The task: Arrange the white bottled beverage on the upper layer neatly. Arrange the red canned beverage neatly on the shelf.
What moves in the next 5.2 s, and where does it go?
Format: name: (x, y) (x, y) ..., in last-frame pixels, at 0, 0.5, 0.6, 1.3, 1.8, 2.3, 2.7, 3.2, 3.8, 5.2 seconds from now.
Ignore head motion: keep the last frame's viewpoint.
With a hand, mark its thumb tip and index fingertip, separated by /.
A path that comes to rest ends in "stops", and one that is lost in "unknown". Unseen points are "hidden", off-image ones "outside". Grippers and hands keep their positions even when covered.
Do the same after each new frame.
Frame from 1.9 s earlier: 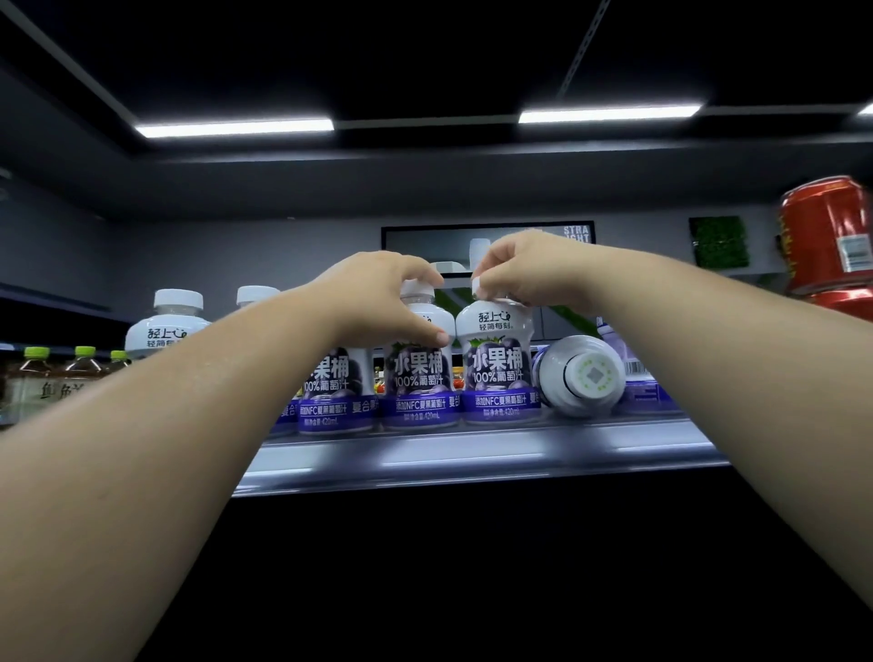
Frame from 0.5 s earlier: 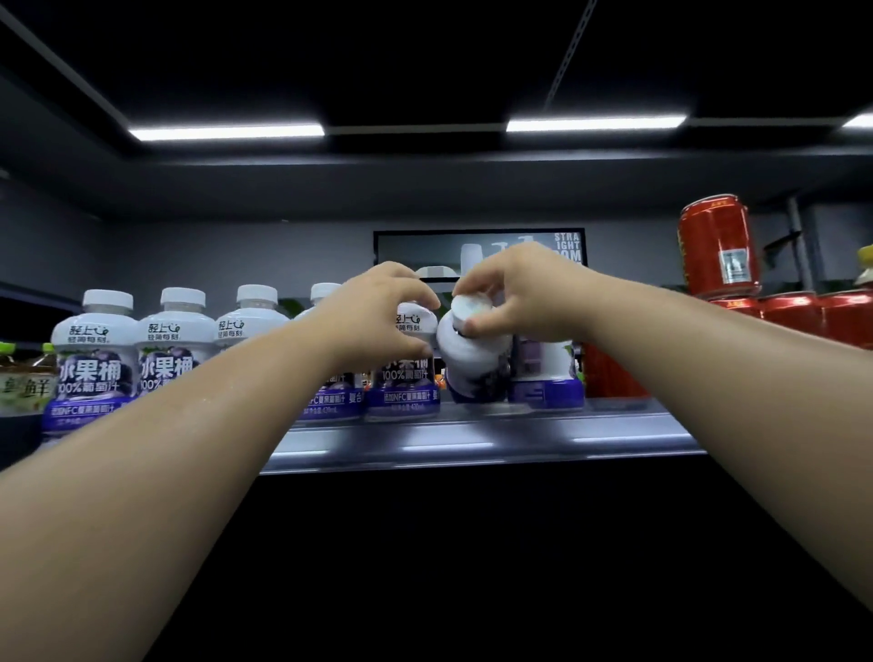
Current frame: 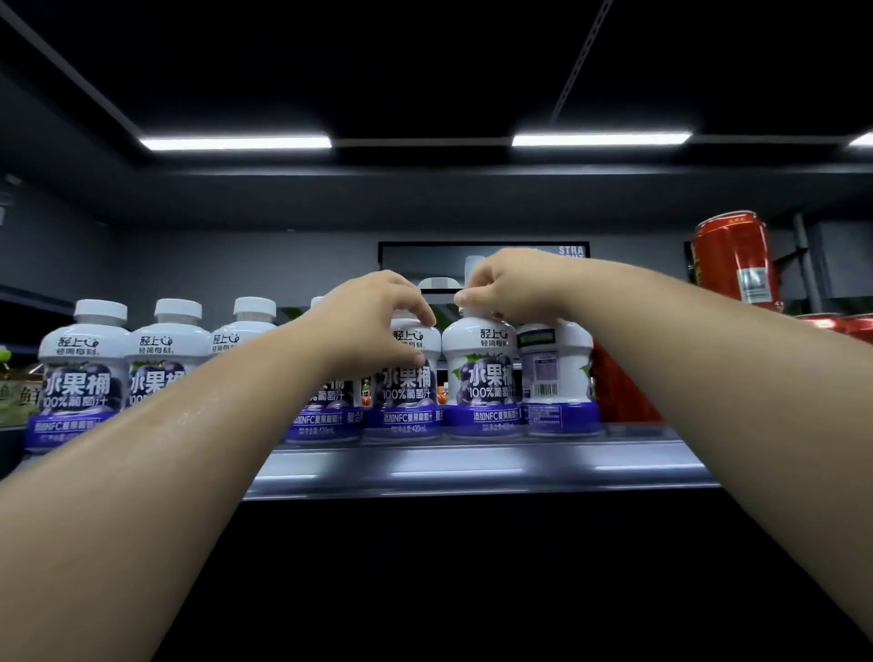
left hand: (429, 356)/(440, 325) (430, 356)/(438, 326) (431, 356)/(439, 323) (459, 344)/(446, 318) (519, 346)/(512, 312) (517, 352)/(509, 323) (516, 351)/(510, 322) (489, 420)/(475, 336) (258, 493)/(252, 398) (638, 343)/(641, 283)
right hand: (453, 297)/(469, 311) (459, 305)/(463, 309) (458, 304)/(462, 310) (474, 300)/(476, 283) (541, 308)/(542, 304) (538, 308)/(557, 304) (538, 308)/(553, 302) (509, 392)/(515, 305) (351, 491)/(398, 428) (714, 417)/(702, 335)

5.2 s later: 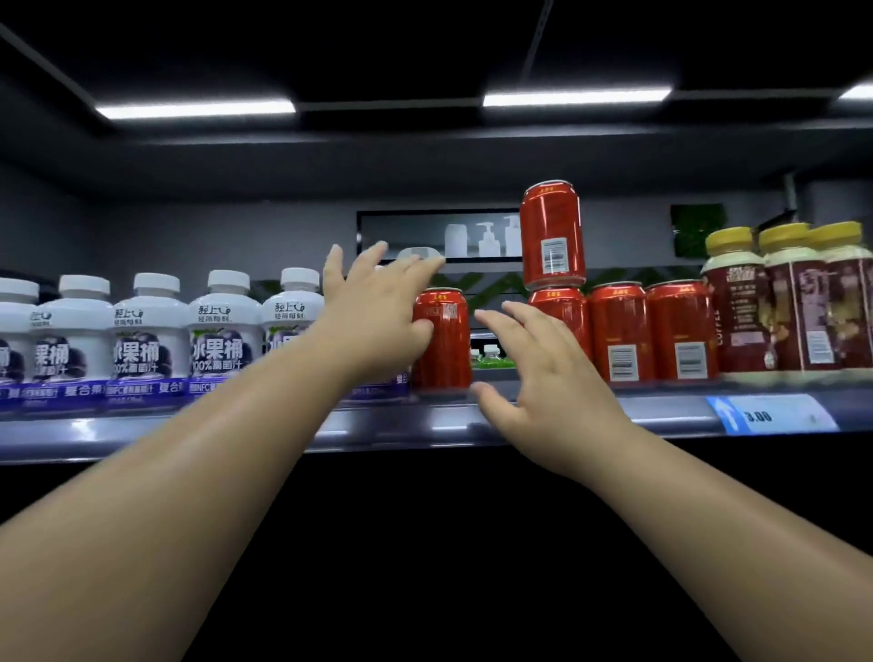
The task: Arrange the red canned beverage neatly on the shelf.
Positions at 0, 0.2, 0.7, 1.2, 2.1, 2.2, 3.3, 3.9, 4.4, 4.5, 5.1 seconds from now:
red herbal tea can: (552, 235) (552, 235) (552, 235) (552, 235) (558, 233) (557, 230) (503, 305) (498, 340) (505, 352) stops
red herbal tea can: (563, 317) (563, 317) (563, 317) (563, 317) (563, 317) (563, 317) (563, 317) (563, 317) (563, 317) (563, 317) (567, 337)
left hand: (430, 313)/(442, 254) (437, 313)/(450, 270) (410, 333)/(415, 266) (426, 366)/(415, 283) (560, 238)/(569, 183) (561, 238)/(564, 175) (475, 365)/(460, 275) (451, 288)/(451, 280) (503, 283)/(495, 265) (524, 297)/(514, 276) (523, 320)/(515, 286)
right hand: (471, 381)/(476, 304) (459, 370)/(466, 290) (420, 354)/(449, 274) (419, 357)/(455, 265) (544, 241)/(563, 188) (561, 233)/(568, 178) (487, 279)/(483, 261) (474, 312)/(483, 309) (514, 299)/(514, 280) (533, 294)/(547, 287) (542, 305)/(537, 297)

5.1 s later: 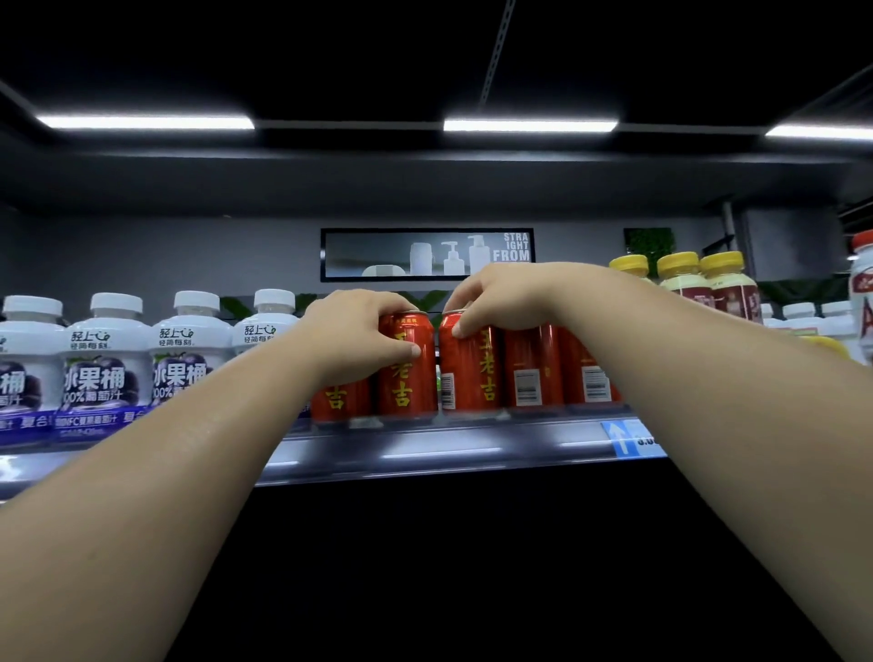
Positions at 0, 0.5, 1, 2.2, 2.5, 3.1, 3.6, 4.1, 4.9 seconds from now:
red herbal tea can: (471, 362) (469, 362) (465, 360) (486, 373) stops
red herbal tea can: (591, 374) (591, 374) (591, 374) (591, 374) (591, 374) (591, 374) (591, 359) stops
left hand: (424, 345)/(422, 310) (424, 343)/(420, 310) (426, 342)/(420, 310) (506, 346)/(488, 309) (504, 346)/(487, 309) (554, 344)/(529, 291) (574, 358)/(542, 313) (553, 352)/(536, 304) (661, 330)/(629, 267)
right hand: (445, 329)/(445, 321) (437, 324)/(453, 321) (436, 326)/(458, 319) (519, 327)/(504, 308) (498, 321)/(507, 316) (554, 321)/(547, 300) (550, 312)/(583, 312) (569, 303)/(562, 305) (737, 300)/(737, 247)

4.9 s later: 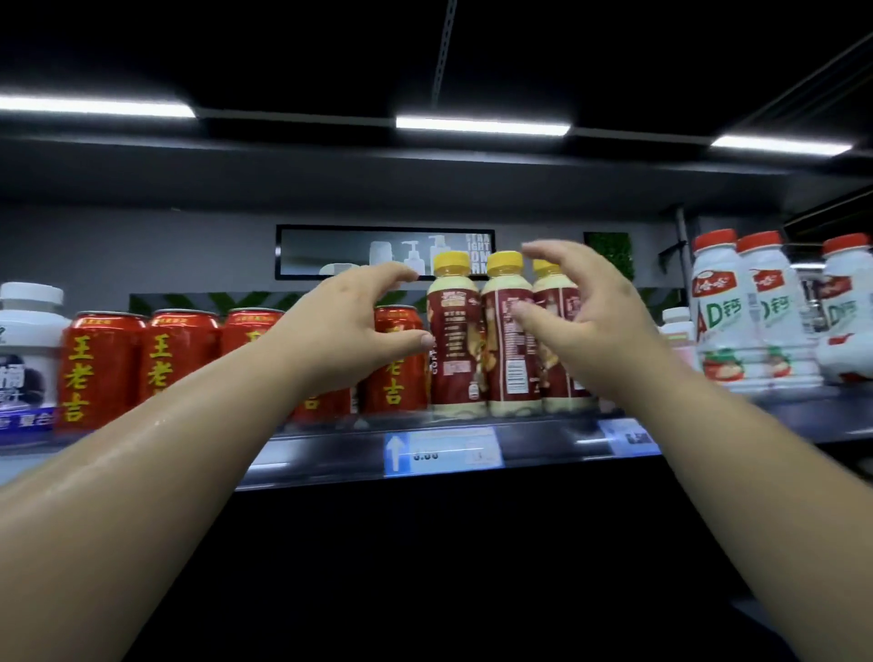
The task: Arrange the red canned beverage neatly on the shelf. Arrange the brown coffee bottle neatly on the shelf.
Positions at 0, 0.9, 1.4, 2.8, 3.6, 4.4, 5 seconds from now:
brown Costa coffee bottle: (561, 338) (561, 338) (561, 338) (561, 338) (593, 331) (612, 332) (630, 325)
brown Costa coffee bottle: hidden (639, 377) (712, 318) (667, 327) (670, 328) (673, 328) (676, 324)
left hand: (437, 334)/(423, 266) (609, 404)/(605, 337) (684, 354)/(650, 298) (611, 309)/(566, 235) (626, 342)/(567, 302) (641, 369)/(581, 309) (532, 360)/(508, 290)
right hand: (515, 303)/(520, 246) (610, 405)/(605, 358) (674, 246)/(671, 258) (628, 376)/(676, 277) (641, 371)/(678, 282) (655, 376)/(695, 294) (585, 366)/(602, 285)

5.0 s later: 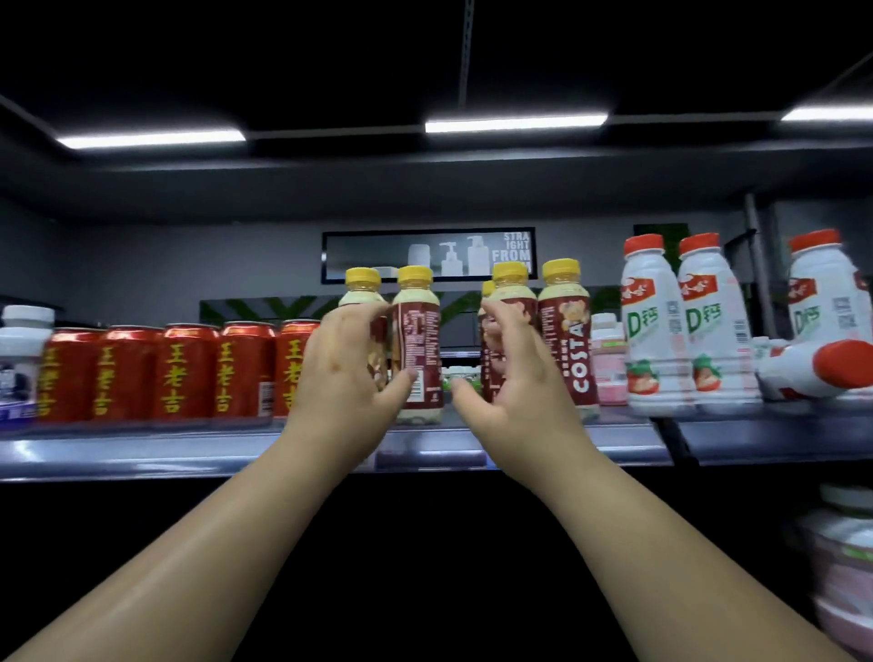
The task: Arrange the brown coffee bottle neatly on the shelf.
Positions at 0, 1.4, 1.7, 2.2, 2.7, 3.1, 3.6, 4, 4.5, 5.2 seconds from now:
brown Costa coffee bottle: (363, 328) (390, 345) (386, 345) (380, 345) (392, 345) (398, 345) (396, 346) (399, 344) (394, 343) (387, 345)
brown Costa coffee bottle: (416, 345) (438, 340) (436, 340) (431, 343) (446, 343) stops
brown Costa coffee bottle: (566, 338) (566, 338) (566, 338) (566, 338) (566, 338) (566, 338) (563, 339) (566, 340) (547, 339) (541, 340)
left hand: (412, 372)/(386, 306) (410, 378)/(359, 302) (398, 376)/(353, 301) (406, 389)/(354, 307) (427, 395)/(375, 311) (423, 387)/(360, 311) (424, 384)/(358, 310) (429, 391)/(392, 327) (418, 388)/(385, 328) (454, 413)/(438, 339)
right hand: (451, 379)/(475, 300) (420, 378)/(473, 306) (420, 381)/(478, 306) (412, 381)/(483, 302) (453, 380)/(490, 298) (490, 395)/(532, 317) (526, 348)/(596, 299) (548, 359)/(578, 328) (521, 364)/(559, 320) (462, 406)/(492, 327)

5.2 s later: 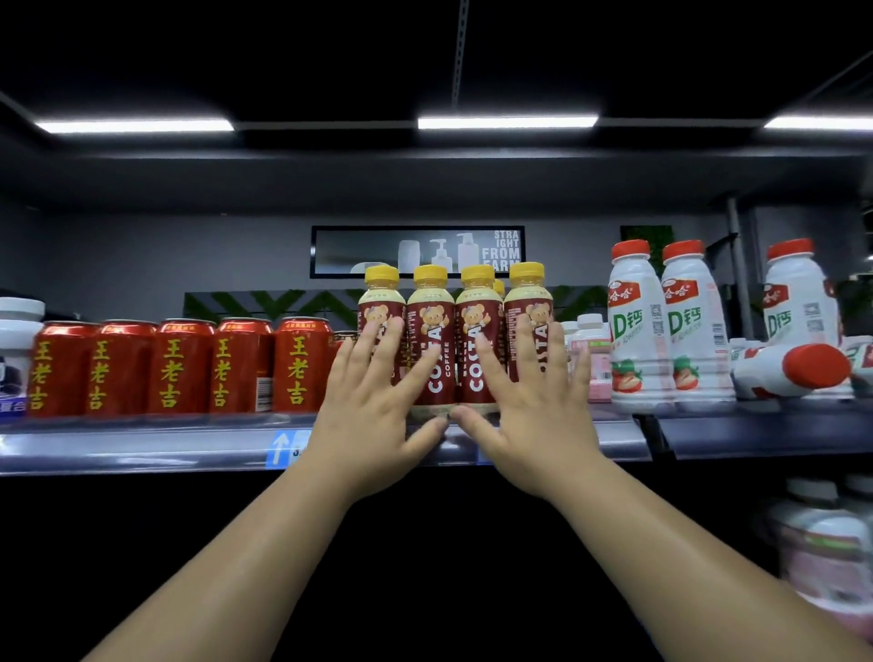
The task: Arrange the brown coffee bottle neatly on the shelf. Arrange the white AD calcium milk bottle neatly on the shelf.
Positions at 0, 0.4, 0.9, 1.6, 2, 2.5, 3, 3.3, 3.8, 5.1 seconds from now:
white AD calcium milk bottle: (638, 326) (638, 326) (638, 326) (650, 325) (649, 326) (649, 327) (643, 327) (639, 326) (644, 328) (683, 325)
white AD calcium milk bottle: (696, 326) (696, 326) (696, 326) (696, 326) (696, 326) (696, 326) (698, 325) (706, 326) (702, 321) (735, 328)
white AD calcium milk bottle: (787, 370) (787, 370) (787, 370) (786, 315) stops
left hand: (447, 409)/(432, 337) (511, 427)/(503, 373) (683, 380)/(654, 303) (687, 380)/(643, 290) (678, 371)/(639, 282) (707, 368)/(623, 296) (683, 373)/(628, 303) (669, 375)/(623, 305) (682, 373)/(621, 300) (729, 370)/(686, 278)
right hand: (455, 402)/(484, 326) (581, 403)/(585, 344) (776, 386)/(763, 327) (750, 237)/(758, 232) (712, 273)/(713, 236) (696, 370)/(695, 312) (681, 355)/(744, 281) (673, 363)/(757, 276) (676, 351)/(750, 281) (862, 353)/(869, 300)

